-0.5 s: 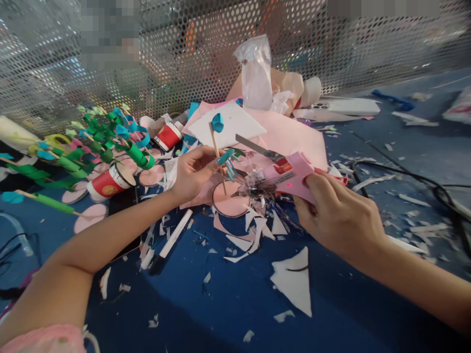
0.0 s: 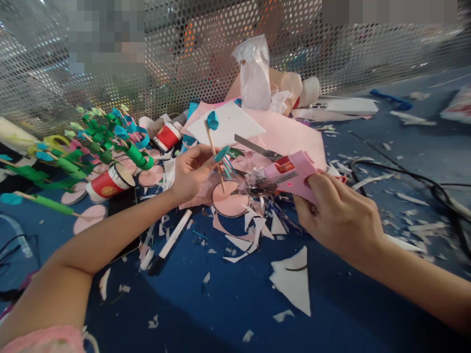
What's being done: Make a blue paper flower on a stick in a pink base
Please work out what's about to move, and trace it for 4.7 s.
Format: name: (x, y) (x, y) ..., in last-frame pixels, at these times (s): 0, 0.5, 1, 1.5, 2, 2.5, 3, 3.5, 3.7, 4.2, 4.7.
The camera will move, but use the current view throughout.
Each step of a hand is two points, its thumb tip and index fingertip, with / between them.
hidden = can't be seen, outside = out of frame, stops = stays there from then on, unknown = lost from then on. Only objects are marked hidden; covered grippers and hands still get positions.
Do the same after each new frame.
pink hot glue gun: (291, 176) (289, 177) (291, 176) (289, 176) (290, 176) (287, 178) (288, 178) (298, 170) (303, 166) stops
wooden stick with blue paper flower: (214, 155) (215, 154) (215, 155) (216, 157) (216, 156) (219, 159) (221, 163) (224, 165) (227, 168) (232, 171) (230, 168)
left hand: (222, 160)/(221, 155) (222, 160)/(221, 155) (222, 161)/(221, 156) (224, 163)/(222, 158) (225, 164)/(221, 158) (229, 167)/(225, 161) (230, 172)/(228, 166) (230, 175)/(231, 168) (233, 180)/(238, 171) (236, 184)/(242, 177) (235, 185)/(238, 174)
right hand: (304, 188)/(299, 183) (288, 188)/(300, 186) (296, 188)/(295, 182) (301, 189)/(295, 183) (302, 189)/(297, 186) (299, 188)/(293, 183) (296, 188)/(297, 184) (293, 184)/(310, 175) (297, 183)/(312, 171) (294, 185)/(309, 174) (291, 186)/(306, 173)

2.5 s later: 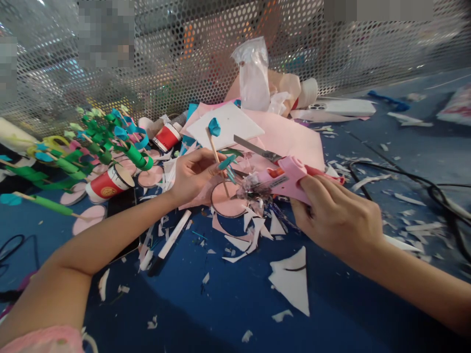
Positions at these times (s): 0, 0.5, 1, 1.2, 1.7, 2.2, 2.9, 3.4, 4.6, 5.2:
pink hot glue gun: (286, 178) (286, 178) (296, 171) (301, 166) (303, 167) (301, 168) (308, 163) (306, 163) (310, 165) (308, 167)
wooden stick with blue paper flower: (218, 160) (220, 163) (223, 166) (226, 169) (231, 171) (229, 168) (224, 165) (227, 170) (234, 172) (228, 170)
left hand: (228, 168)/(224, 162) (229, 172)/(227, 167) (229, 176)/(230, 169) (232, 181)/(237, 172) (236, 185)/(241, 178) (234, 185)/(237, 174) (209, 173)/(227, 151) (234, 184)/(236, 179) (239, 189)/(229, 188) (237, 186)/(233, 183)
right hand: (298, 188)/(292, 183) (294, 188)/(295, 185) (291, 185)/(308, 176) (295, 183)/(310, 171) (292, 185)/(307, 175) (290, 186)/(305, 174) (293, 181)/(317, 174) (292, 181)/(318, 174) (294, 182)/(321, 176) (293, 183)/(312, 176)

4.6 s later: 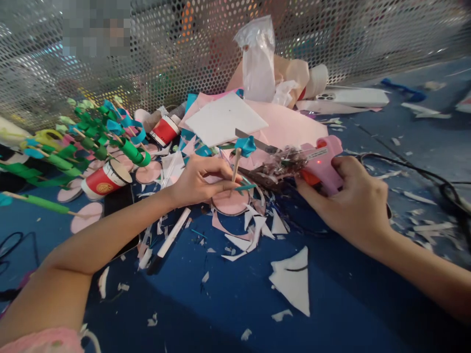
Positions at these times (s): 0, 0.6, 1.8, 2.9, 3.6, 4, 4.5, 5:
pink hot glue gun: (316, 162) (314, 164) (292, 175) (294, 174) (292, 176) (290, 176) (291, 175) (295, 178)
left hand: (240, 188)/(230, 187) (238, 186)/(234, 182) (236, 186)/(231, 177) (237, 189)/(235, 180) (237, 187)/(233, 184) (239, 188)/(233, 185) (239, 187)/(235, 183) (238, 187)/(235, 180)
right hand: (298, 180)/(327, 174) (297, 180)/(317, 173) (291, 189)/(293, 176) (287, 188)/(295, 179) (284, 189)/(296, 183) (283, 190)/(294, 186) (285, 189)/(295, 183) (284, 190)/(302, 190)

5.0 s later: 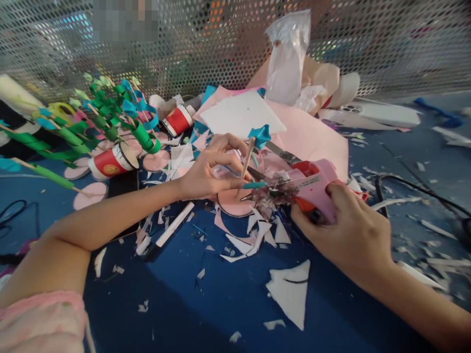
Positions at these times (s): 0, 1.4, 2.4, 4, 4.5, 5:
pink hot glue gun: (311, 187) (452, 154) (446, 40) (420, 62) hidden (327, 168)
wooden stick with blue paper flower: (246, 164) (240, 175) stops
left hand: (250, 187)/(247, 180) (184, 151)/(189, 141) unknown
right hand: (296, 198)/(316, 200) outside/(428, 155) outside (454, 48)/(457, 86) unknown

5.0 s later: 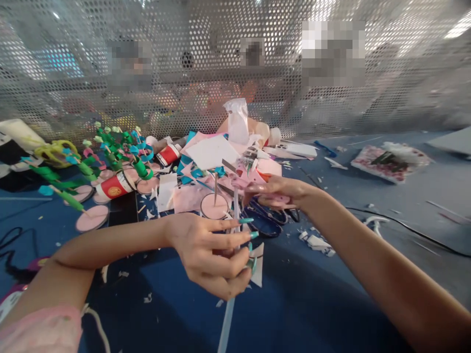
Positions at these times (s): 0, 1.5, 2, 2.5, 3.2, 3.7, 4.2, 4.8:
pink hot glue gun: (252, 181) hidden hidden (258, 216) stops
long translucent glue stick: (233, 270) hidden (370, 232) (361, 222) (349, 208) (345, 206) (341, 205) (341, 206)

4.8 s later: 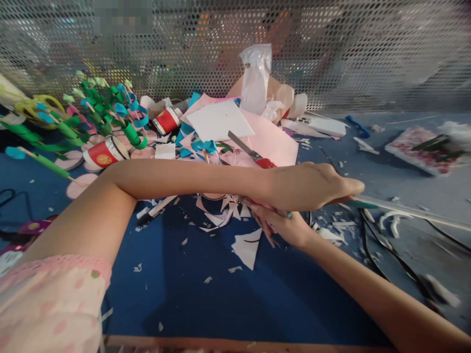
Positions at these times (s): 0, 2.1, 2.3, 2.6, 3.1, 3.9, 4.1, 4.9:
pink hot glue gun: (259, 204) (263, 189) (265, 188) (266, 190) (266, 186) (263, 172) (266, 172) (263, 181)
wooden stick with blue paper flower: hidden hidden (195, 174) (205, 176) (206, 171) (216, 165) (218, 166) (221, 173)
long translucent glue stick: (377, 201) (406, 196) (411, 209) (412, 201) (382, 189) (335, 166) (352, 173) (331, 162)
right hand: (248, 205)/(271, 235) (251, 202)/(255, 214) (252, 202)/(255, 211) (252, 201)/(255, 210) (252, 199)/(254, 205) (253, 183)/(256, 194) (253, 182)/(256, 195) (251, 188)/(254, 201)

